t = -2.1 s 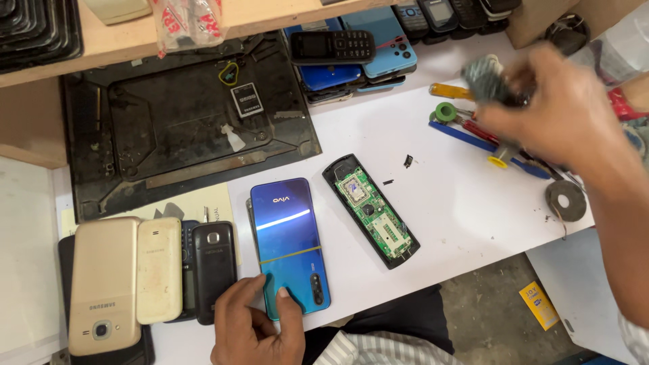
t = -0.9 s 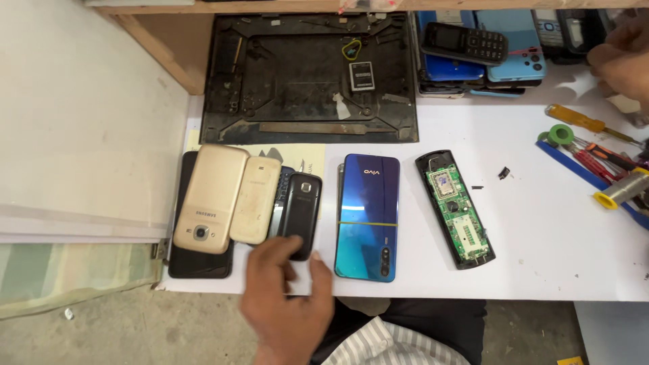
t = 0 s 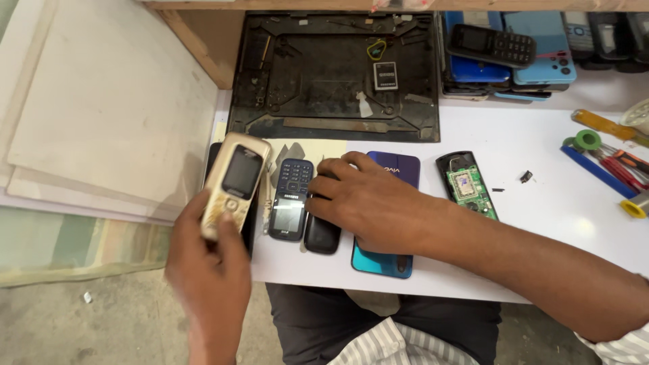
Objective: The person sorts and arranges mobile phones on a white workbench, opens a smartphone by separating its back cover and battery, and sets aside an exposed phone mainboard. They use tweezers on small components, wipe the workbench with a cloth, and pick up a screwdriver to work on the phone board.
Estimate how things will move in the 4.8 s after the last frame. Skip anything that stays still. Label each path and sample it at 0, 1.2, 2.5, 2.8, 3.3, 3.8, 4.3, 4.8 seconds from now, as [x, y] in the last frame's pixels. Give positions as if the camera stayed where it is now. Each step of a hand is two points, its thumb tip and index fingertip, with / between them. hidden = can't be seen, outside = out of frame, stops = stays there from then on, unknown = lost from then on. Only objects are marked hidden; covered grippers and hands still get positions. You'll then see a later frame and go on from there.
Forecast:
small glossy black phone: [323, 218] [641, 112] hidden hidden hidden hidden hidden hidden
cream keypad phone: [234, 188] [278, 209] [445, 244] [577, 135] [577, 40] [573, 38] [589, 37] [589, 37]
left hand: [224, 218]/[207, 196] [250, 231]/[230, 212] [389, 234]/[382, 211] [377, 242]/[369, 215] [302, 250]/[298, 236] [306, 250]/[303, 237] [360, 258]/[334, 224] [409, 254]/[366, 188]
right hand: [351, 216]/[310, 204] outside/[623, 110] [478, 238]/[457, 225] [606, 140]/[583, 135] [599, 38]/[609, 34] [583, 61]/[598, 51] [556, 115]/[580, 93] [461, 228]/[471, 196]

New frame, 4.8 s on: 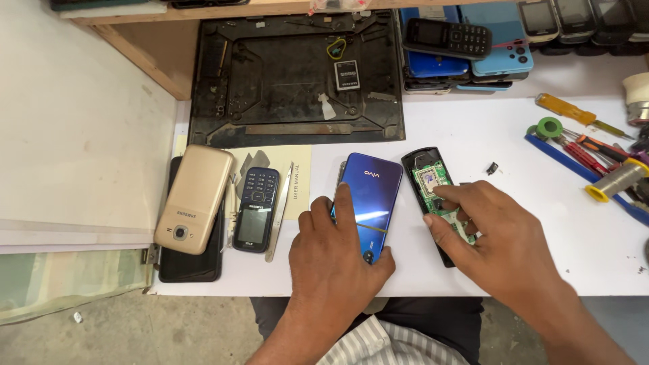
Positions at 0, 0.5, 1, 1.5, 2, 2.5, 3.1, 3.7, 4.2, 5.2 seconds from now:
blue Vivo smartphone with rubber band: [365, 213] [306, 216] [311, 241] [324, 249] [319, 249] [319, 252] [327, 252] [319, 254] [376, 188] [443, 38]
grey smartphone chassis: hidden [373, 217] [373, 217] [373, 217] [373, 217] [373, 217] [374, 215] [500, 32] [503, 38] [503, 38]
black Samsung keypad phone: [448, 39] [448, 39] [448, 39] [450, 38] [396, 89] [349, 119] stops
left hand: [385, 253]/[337, 189] [307, 241]/[293, 198] [303, 256]/[317, 229] [323, 270]/[318, 228] [316, 272]/[319, 229] [323, 274]/[320, 232] [330, 274]/[325, 233] [308, 274]/[317, 225] [359, 211]/[373, 192] [414, 251]/[402, 219]
right hand: [432, 223]/[441, 190] [439, 234]/[457, 188] [420, 246]/[440, 208] [462, 71]/[475, 26] [393, 116]/[412, 70] [373, 157]/[393, 119] [378, 215]/[382, 207] [525, 7]/outside [428, 199]/[408, 191] [483, 83]/[478, 81]

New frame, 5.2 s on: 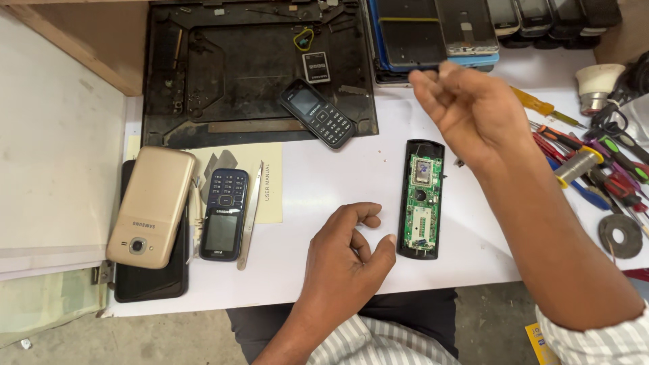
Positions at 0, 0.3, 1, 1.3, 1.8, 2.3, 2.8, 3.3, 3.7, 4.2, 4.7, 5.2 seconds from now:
opened phone with green mainboard: [421, 200] [421, 200] [407, 201] [338, 215] [350, 217] stops
navy Samsung keypad phone: [224, 214] [224, 214] [224, 214] [230, 208] [279, 204] [376, 257] [510, 144] [551, 89] [580, 50] [612, 7] stops
left hand: [390, 245]/[376, 213] [391, 247]/[376, 213] [310, 249]/[276, 210] [250, 226]/[208, 200] [288, 233]/[260, 188] [370, 290]/[374, 210] [301, 261]/[274, 223] [292, 267]/[276, 250] [293, 265]/[279, 250] [290, 257]/[276, 246] [291, 253]/[277, 242] [259, 251]/[239, 241]
right hand: [448, 74]/[444, 72] [447, 117]/[446, 98] [400, 229]/[431, 174] [350, 243]/[365, 189] [374, 233]/[384, 194] [395, 289]/[388, 217] [507, 179]/[539, 145] [596, 9]/outside [592, 1]/outside [594, 43]/[617, 29] [642, 6]/outside [580, 62]/[606, 45]

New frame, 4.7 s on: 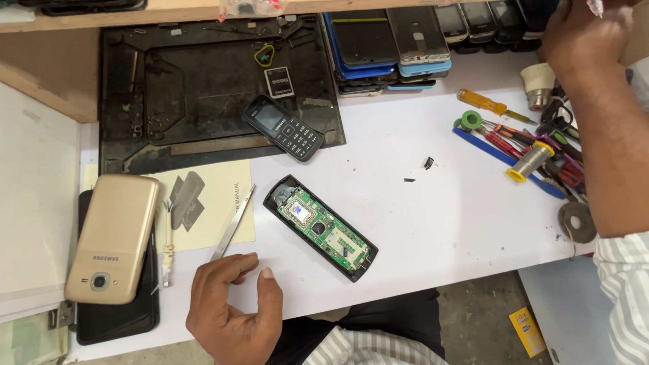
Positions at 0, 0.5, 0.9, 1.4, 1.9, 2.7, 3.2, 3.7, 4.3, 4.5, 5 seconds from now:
gold Samsung smartphone: [113, 239] [113, 239] [112, 232] [120, 226] [61, 222] [358, 250] [387, 202] [359, 225] [489, 52] [482, 27] [463, 28]
left hand: [267, 270]/[252, 260] [232, 272]/[210, 263] [169, 255]/[92, 235] [159, 244]/[90, 223] [63, 243]/[45, 263] [260, 258]/[250, 236] [216, 247]/[190, 226] [312, 223]/[318, 210] [241, 265]/[229, 258] [251, 260]/[234, 252] [232, 239]/[220, 238]
right hand: [572, 12]/[572, 6] [524, 64]/[544, 48] [411, 178]/[419, 149] [399, 198]/[402, 185] [395, 199]/[399, 185] [395, 206]/[383, 203] [434, 203]/[431, 181] [422, 228]/[410, 213] [535, 81]/[533, 71] [520, 35]/[519, 24] [486, 77]/[492, 59]

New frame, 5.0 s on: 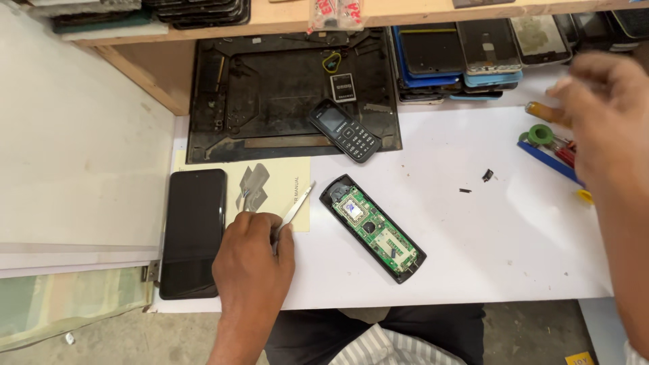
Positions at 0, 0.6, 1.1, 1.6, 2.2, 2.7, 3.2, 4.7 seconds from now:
opened phone with green mainboard: [372, 228] [372, 228] [368, 227] [387, 215] [372, 235] [361, 238] stops
metal tweezers: [289, 216] [291, 212] [294, 221] [297, 229] [290, 239] [297, 245] [296, 251] [291, 253]
bunch of screwdrivers and hand tools: [556, 152] [556, 152] [556, 152] [556, 152] [556, 152] [556, 152] [556, 152] [646, 157]
yellow tester screwdriver: [548, 114] [548, 114] [548, 114] [548, 114] [548, 114] [548, 114] [548, 114] [594, 79]
left hand: [287, 230]/[276, 229] [293, 217]/[289, 205] [293, 223]/[299, 206] [295, 216]/[308, 211] [288, 233]/[299, 225] [293, 244]/[298, 232] [294, 251]/[295, 237] [288, 250]/[288, 240]
right hand: [565, 89]/[573, 71] [383, 255]/[399, 208] [376, 253]/[395, 198] [388, 244]/[415, 194] [376, 269]/[396, 219] [486, 197]/[485, 173] [500, 193]/[502, 185] [596, 145]/[629, 141]

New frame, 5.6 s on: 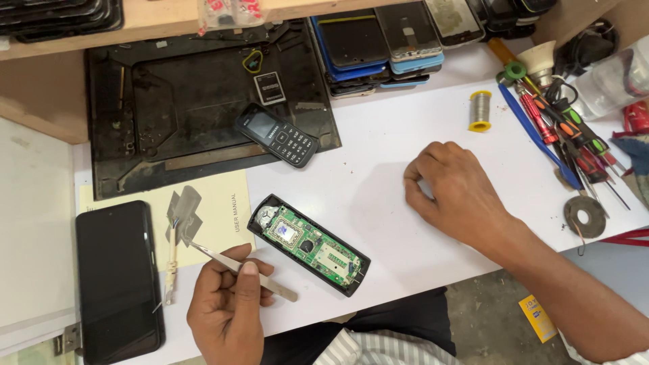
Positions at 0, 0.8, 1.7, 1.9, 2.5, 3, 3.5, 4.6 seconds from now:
opened phone with green mainboard: [308, 245] [308, 245] [308, 245] [308, 245] [308, 245] [308, 245] [305, 236] [335, 217]
black Samsung keypad phone: [277, 135] [276, 134] [465, 4] [457, 7] stops
metal tweezers: [243, 272] [248, 263] [250, 262] [249, 265] [249, 261] [250, 258] [157, 271] [203, 152]
yellow solder wire spool: [480, 111] [480, 111] [480, 111] [480, 111] [435, 43] [403, 18] stops
short white cable piece: [171, 264] [171, 264] [171, 264] [171, 264] [171, 264] [171, 264] [164, 252] [209, 159]
left hand: [247, 266]/[247, 250] [253, 260]/[253, 243] [254, 258]/[254, 243] [254, 260]/[254, 244] [255, 257]/[254, 241] [254, 254]/[259, 238] [177, 276]/[166, 261] [211, 177]/[193, 162]
right hand: [412, 188]/[414, 184] [295, 165]/[301, 114] [460, 12]/[485, 26] [449, 58]/[477, 48] [437, 57]/[461, 26] [357, 176]/[367, 122] [316, 258]/[326, 192] [337, 243]/[362, 191]

